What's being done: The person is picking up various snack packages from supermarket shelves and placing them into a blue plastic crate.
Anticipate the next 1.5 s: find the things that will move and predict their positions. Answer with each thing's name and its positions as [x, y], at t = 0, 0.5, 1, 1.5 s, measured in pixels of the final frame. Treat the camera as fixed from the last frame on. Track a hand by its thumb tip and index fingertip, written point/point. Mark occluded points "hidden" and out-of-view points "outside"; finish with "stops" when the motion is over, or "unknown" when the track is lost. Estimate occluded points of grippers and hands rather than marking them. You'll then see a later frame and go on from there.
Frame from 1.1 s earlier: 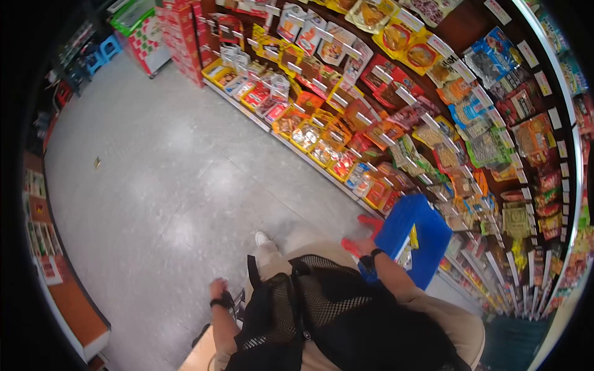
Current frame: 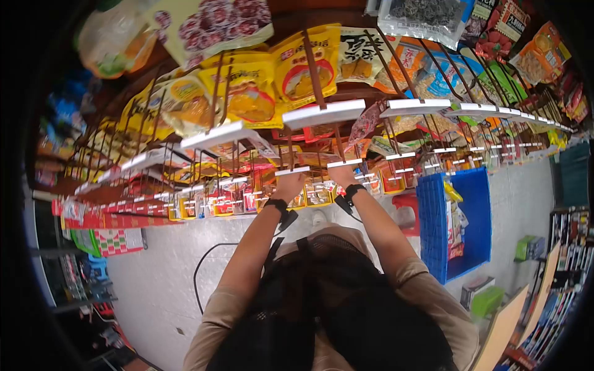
flat orange-red snack packet: hidden hidden [309, 214] [380, 280]
left hand: [300, 176]/[300, 175] [309, 178]/[309, 178] [290, 214]/[295, 208] [342, 263]/[363, 239]
right hand: [328, 163]/[330, 162] [337, 176]/[338, 178] [324, 228]/[324, 227] [394, 318]/[376, 305]

